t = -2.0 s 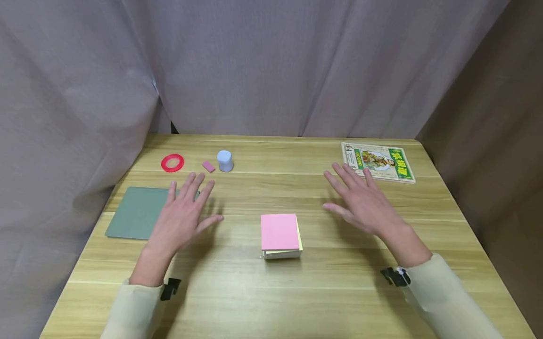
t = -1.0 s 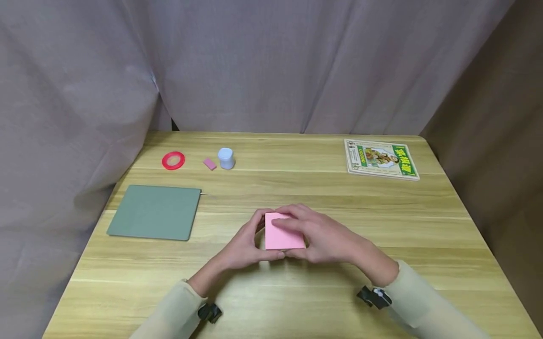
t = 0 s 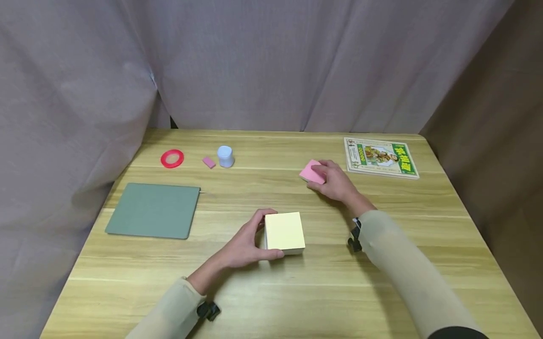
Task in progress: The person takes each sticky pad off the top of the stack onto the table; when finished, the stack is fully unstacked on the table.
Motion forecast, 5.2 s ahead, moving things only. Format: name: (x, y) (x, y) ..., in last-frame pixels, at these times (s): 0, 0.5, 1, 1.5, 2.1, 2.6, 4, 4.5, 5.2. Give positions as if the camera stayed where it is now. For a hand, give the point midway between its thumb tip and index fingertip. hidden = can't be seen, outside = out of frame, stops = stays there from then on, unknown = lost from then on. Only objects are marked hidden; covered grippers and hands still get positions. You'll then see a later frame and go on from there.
yellow sticky pad: (284, 231) (284, 231) (284, 231) (284, 232) (338, 183) stops
pink sticky pad: hidden hidden hidden hidden (284, 233) (284, 233) (283, 234) (338, 196) (373, 198)
right hand: (319, 175) (319, 176) (285, 224) (286, 238) (338, 188) (344, 188) (287, 237) (341, 199) (375, 199)

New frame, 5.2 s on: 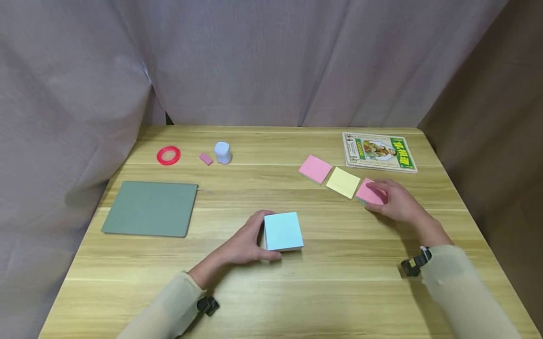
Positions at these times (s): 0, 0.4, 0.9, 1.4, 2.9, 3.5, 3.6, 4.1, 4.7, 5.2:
blue sticky pad: (283, 231) (283, 231) (283, 231) (283, 232) (280, 181) stops
blue sticky pad: hidden hidden hidden hidden (282, 233) (282, 233) (282, 233) (282, 233) (312, 197) (312, 196)
right hand: (374, 194) (373, 193) (313, 212) (284, 237) (284, 184) (279, 225) (279, 237) (285, 236) (315, 201) (314, 200)

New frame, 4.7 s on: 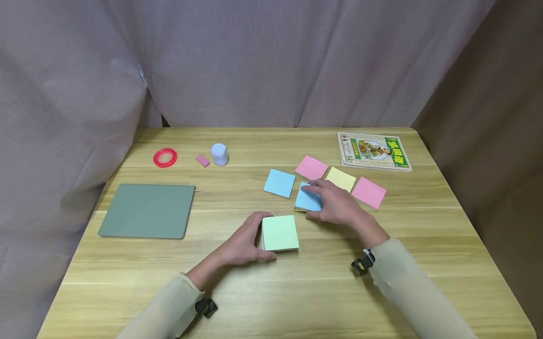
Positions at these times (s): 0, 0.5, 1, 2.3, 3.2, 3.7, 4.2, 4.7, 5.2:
green sticky pad: (280, 233) (280, 233) (280, 233) (337, 216) (346, 214) stops
yellow sticky pad: hidden hidden hidden (280, 233) (280, 233) (280, 233) (278, 234) (326, 222) (381, 228)
right hand: (312, 201) (311, 200) (307, 201) (338, 221) (349, 216) (297, 232) (282, 237) (327, 226) (383, 231)

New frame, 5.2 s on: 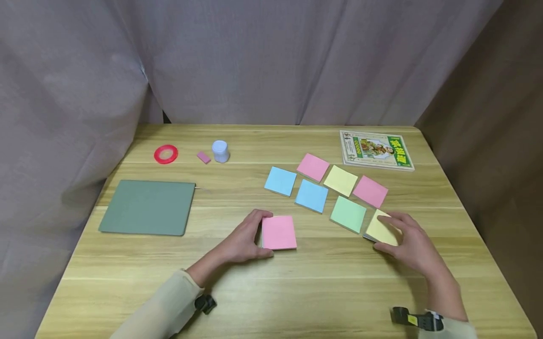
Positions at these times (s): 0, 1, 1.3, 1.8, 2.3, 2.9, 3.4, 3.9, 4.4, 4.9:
pink sticky pad: (279, 232) (279, 232) (279, 232) (279, 232) (277, 233) (315, 236) (315, 236) (320, 232) stops
right hand: (384, 230) (383, 224) (350, 222) (283, 241) (279, 234) (316, 238) (318, 240) (312, 235) (279, 237) (278, 234)

